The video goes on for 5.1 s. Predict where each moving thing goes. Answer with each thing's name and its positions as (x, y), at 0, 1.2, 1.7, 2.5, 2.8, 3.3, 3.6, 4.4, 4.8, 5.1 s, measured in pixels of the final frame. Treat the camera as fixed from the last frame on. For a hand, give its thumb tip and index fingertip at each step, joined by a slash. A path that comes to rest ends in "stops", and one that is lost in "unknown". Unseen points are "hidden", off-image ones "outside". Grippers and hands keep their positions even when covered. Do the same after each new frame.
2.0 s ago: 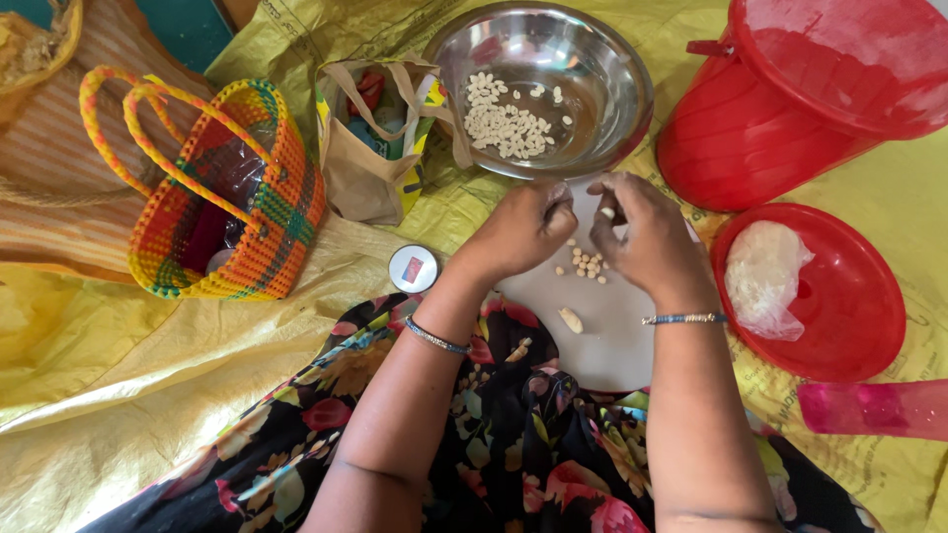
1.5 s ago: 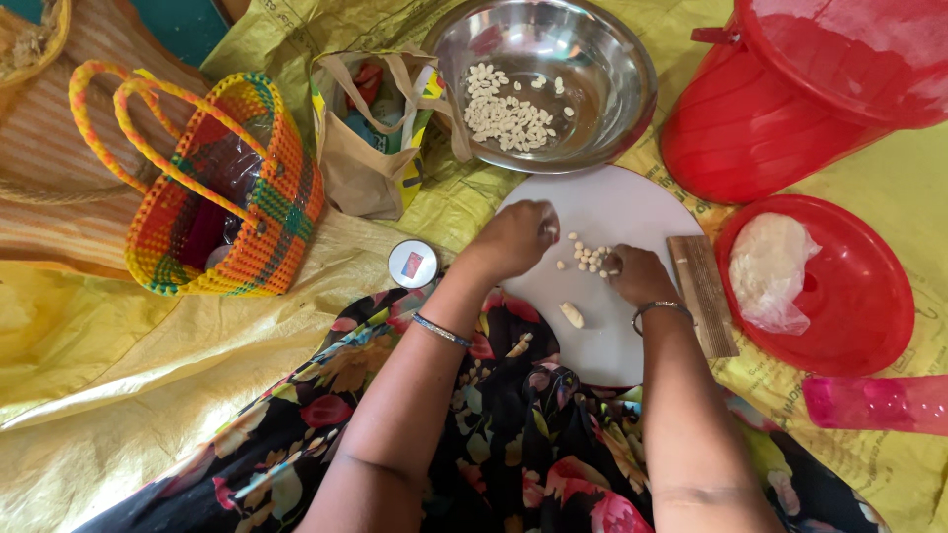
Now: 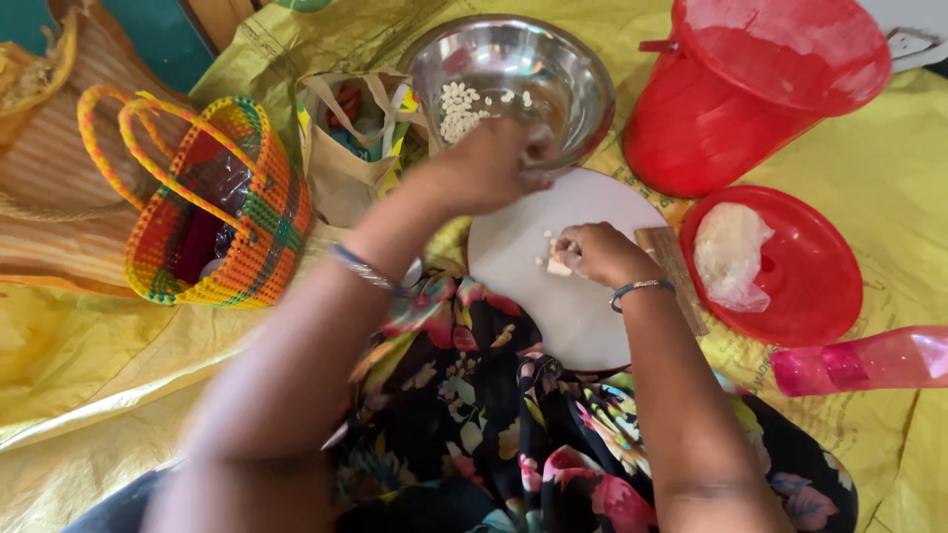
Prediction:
yellow printed tote bag with tan handles: (355, 151) (355, 151) (355, 151) (355, 151) (355, 151) (370, 141) (376, 131) (372, 136) (392, 143) (406, 151)
oblong lump of dough: (560, 265) (585, 319) stops
left hand: (546, 184)/(544, 159) (297, 479)/(337, 432) (468, 379)/(486, 372) (368, 299)/(382, 299) (333, 271)/(343, 266) (408, 208)/(402, 211) (411, 180)/(406, 183) (341, 143)/(341, 124) (373, 150)/(378, 135) (387, 162)/(389, 150)
right hand: (555, 258)/(558, 250) (917, 497)/(841, 459) (811, 452)/(771, 429) (567, 323)/(573, 327) (571, 317)/(560, 315) (540, 304)/(530, 291) (531, 305)/(532, 294) (425, 213)/(427, 219) (435, 257)/(433, 255) (458, 264)/(459, 267)

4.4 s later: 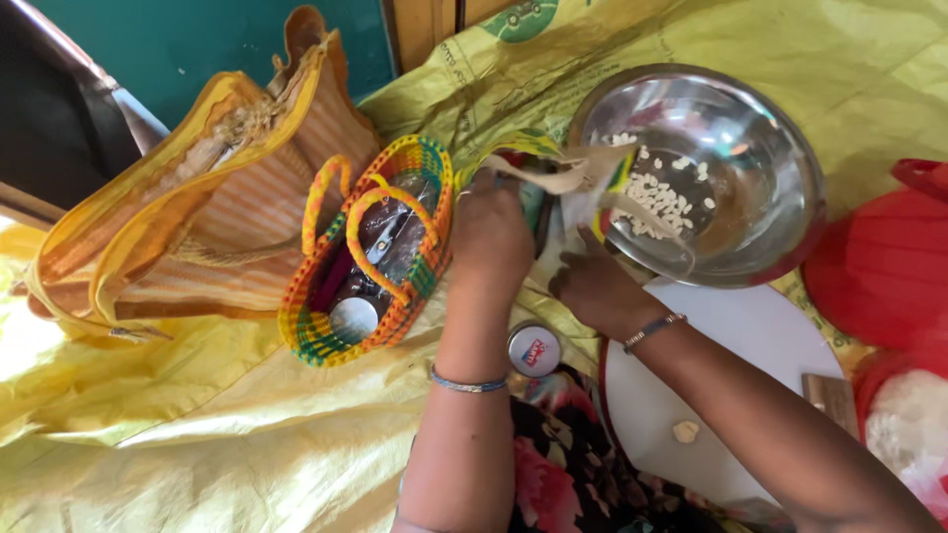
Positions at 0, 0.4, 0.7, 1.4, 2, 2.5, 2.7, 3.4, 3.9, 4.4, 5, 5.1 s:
yellow printed tote bag with tan handles: (551, 207) (580, 233) (589, 242) (573, 215) (573, 215) (575, 212) (570, 212) (563, 212) (556, 215) (560, 211) (560, 219) (560, 219)
left hand: (509, 205)/(513, 175) (549, 229)/(558, 206) (560, 246)/(565, 226) (568, 249)/(555, 241) (553, 265)/(549, 262) (572, 227)/(566, 183) (573, 227)/(565, 185) (569, 232)/(557, 192) (566, 229)/(553, 192) (566, 235)/(554, 198) stops
right hand: (569, 291)/(566, 292) (569, 353)/(565, 345) (589, 361)/(586, 358) (599, 272)/(568, 254) (578, 275)/(561, 254) (572, 299)/(554, 284) (562, 307)/(549, 296) (564, 291)/(562, 244) (554, 286)/(553, 257) (569, 293)/(561, 245) (573, 288)/(568, 264) (574, 290)/(569, 257)

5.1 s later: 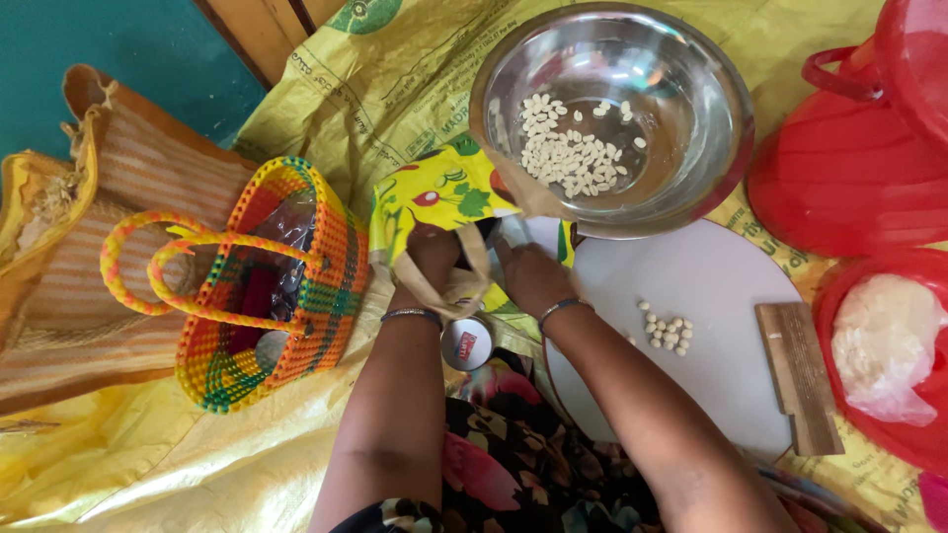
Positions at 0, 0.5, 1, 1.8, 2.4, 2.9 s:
yellow printed tote bag with tan handles: (462, 207) (466, 215) (459, 215) (468, 190) (478, 220) (471, 222)
green plastic bottle: hidden hidden (444, 232) (440, 218) (580, 255) (684, 470)
left hand: (470, 219)/(449, 187) (469, 230)/(448, 200) (463, 210)/(441, 179) (470, 207)/(449, 174) (465, 208)/(462, 178) (500, 233)/(490, 222)
right hand: (511, 269)/(500, 237) (516, 272)/(493, 237) (507, 268)/(486, 240) (429, 230)/(422, 199) (592, 243)/(607, 200) (701, 490)/(714, 433)

